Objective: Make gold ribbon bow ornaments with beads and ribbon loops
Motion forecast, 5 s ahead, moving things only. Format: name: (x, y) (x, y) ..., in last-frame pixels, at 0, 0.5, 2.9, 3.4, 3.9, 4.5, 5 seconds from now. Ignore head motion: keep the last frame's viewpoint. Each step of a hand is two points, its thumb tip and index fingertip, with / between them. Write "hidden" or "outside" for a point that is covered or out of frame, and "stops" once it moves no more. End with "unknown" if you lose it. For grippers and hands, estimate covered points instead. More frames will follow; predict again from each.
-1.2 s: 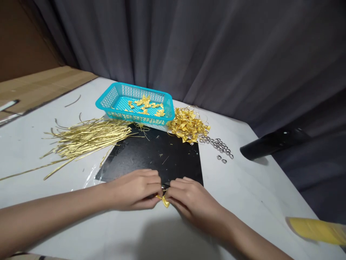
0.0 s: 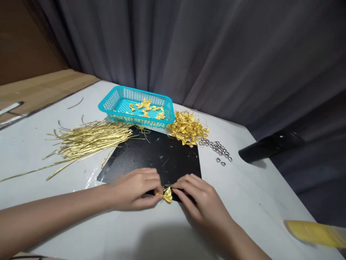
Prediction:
gold ribbon bow with bead: (167, 195) (167, 191) (164, 185) (161, 180) (159, 175) (158, 172) (158, 172)
needle with gold thread: (168, 187) (167, 188) hidden hidden (193, 232) (177, 202) (163, 190)
left hand: (159, 196)/(160, 200) (161, 194)/(160, 197) (157, 184)/(154, 188) (155, 180)/(151, 182) (152, 174)/(150, 178) (114, 138)/(113, 143) (120, 130)/(120, 134)
right hand: (177, 189)/(171, 191) (170, 209)/(161, 208) unknown

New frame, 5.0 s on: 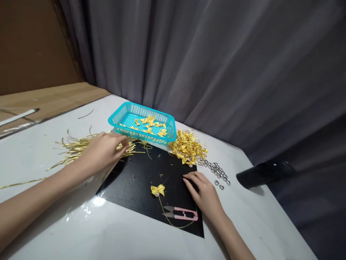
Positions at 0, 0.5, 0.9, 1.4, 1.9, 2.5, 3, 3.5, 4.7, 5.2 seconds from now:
thin gold ribbon strand: (123, 147) (166, 172) (176, 166) (150, 205) (160, 191) (172, 174) (158, 198) (149, 209) (152, 195) (150, 215)
left hand: (127, 145)/(126, 149) (156, 190)/(150, 197) (161, 187)/(152, 196) (163, 187)/(155, 189) (155, 177)/(153, 184) (159, 187)/(157, 207) (160, 190)/(161, 199) (160, 189)/(156, 185) (160, 190)/(159, 195) (161, 205)/(156, 209)
right hand: (188, 179)/(184, 179) (168, 186)/(158, 175) (172, 187)/(162, 176) (137, 231)/(134, 229) unknown

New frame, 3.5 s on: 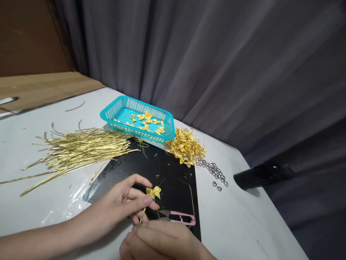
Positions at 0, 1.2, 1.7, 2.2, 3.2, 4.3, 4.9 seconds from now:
thin gold ribbon strand: (143, 215) (146, 202) (143, 223) (135, 221) (152, 205) stops
left hand: (155, 193)/(151, 188) (155, 195)/(155, 200) (156, 211)/(151, 215) (153, 193)/(151, 197) (154, 195)/(156, 191) (154, 195)/(157, 195) (153, 196)/(155, 201)
right hand: (134, 237)/(134, 246) (143, 230)/(134, 231) unknown

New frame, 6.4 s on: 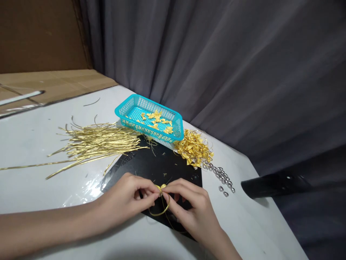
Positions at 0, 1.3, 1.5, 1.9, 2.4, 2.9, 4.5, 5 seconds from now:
gold ribbon bow with bead: (162, 188) (163, 188) (163, 189) (162, 190) (162, 195) (168, 213) (162, 215) (163, 218)
thin gold ribbon strand: (161, 208) (162, 208) (163, 209) (176, 199) (162, 229) (192, 200) (166, 219) (165, 221)
needle with gold thread: (170, 223) (170, 223) (170, 223) (170, 223) (163, 218) (200, 215) (184, 204) (184, 204)
pink thread snips: (181, 217) (181, 217) (181, 217) (181, 217) (181, 229) (178, 228) stops
left hand: (158, 195)/(160, 202) (159, 195)/(163, 200) (157, 198)/(164, 201) (157, 187)/(158, 191) (159, 193)/(158, 192) (170, 220)/(164, 209) (167, 217)/(162, 215) (165, 220)/(160, 218)
right hand: (166, 196)/(160, 196) (166, 191)/(162, 195) (165, 193)/(161, 197) (178, 187)/(176, 191) (162, 221)/(162, 222) (191, 197)/(190, 197) (174, 215)/(167, 217) unknown

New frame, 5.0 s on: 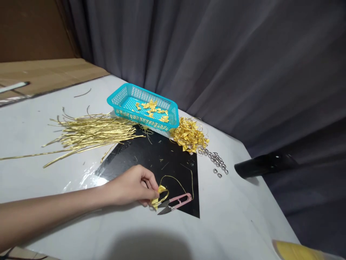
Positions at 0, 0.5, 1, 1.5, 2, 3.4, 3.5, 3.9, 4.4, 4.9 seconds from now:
gold ribbon bow with bead: (159, 196) (158, 196) (159, 197) (156, 167) (155, 166) (156, 162) (157, 161) (155, 163) (156, 164) (160, 166)
thin gold ribbon strand: (162, 199) (162, 199) (162, 202) (155, 179) (155, 177) (158, 174) (158, 174) (158, 172) (159, 166) (154, 167)
needle with gold thread: (180, 182) (180, 182) (183, 187) (213, 148) hidden (144, 195) (144, 194) (176, 160) (224, 164) (167, 188)
left hand: (161, 197)/(157, 196) (161, 199)/(157, 197) (159, 199)/(157, 199) (151, 171)/(150, 176) (150, 170)/(150, 174) (154, 167)/(154, 169) (153, 166)/(154, 169) (153, 165)/(153, 167) (158, 165)/(155, 166) (163, 167)/(158, 169)

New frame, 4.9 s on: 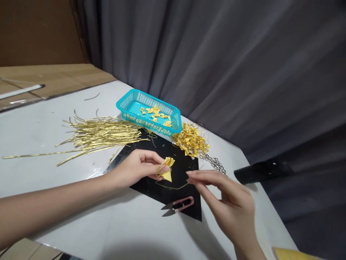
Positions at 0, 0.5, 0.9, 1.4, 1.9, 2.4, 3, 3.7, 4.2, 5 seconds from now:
thin gold ribbon strand: (162, 168) (159, 161) (159, 164) (159, 165) (159, 166) (155, 167) (151, 165) (156, 161) (157, 159) (160, 157)
needle with gold thread: (176, 188) (178, 165) (176, 178) (175, 179) (176, 179) (173, 177) (170, 178) (161, 180) stops
left hand: (171, 169)/(166, 171) (169, 163)/(163, 166) (169, 164)/(163, 168) (170, 165)/(164, 169) (170, 166)/(164, 169) (171, 169)/(162, 172) (168, 167)/(160, 170) (169, 162)/(162, 162) (167, 161)/(163, 159) (167, 161)/(169, 158)
right hand: (195, 180)/(192, 179) (186, 158)/(181, 159) (188, 172)/(180, 170) (186, 174)/(178, 174) (184, 173)/(177, 173) (187, 173)/(175, 171) (183, 175)/(172, 174) (180, 168)/(171, 169) stops

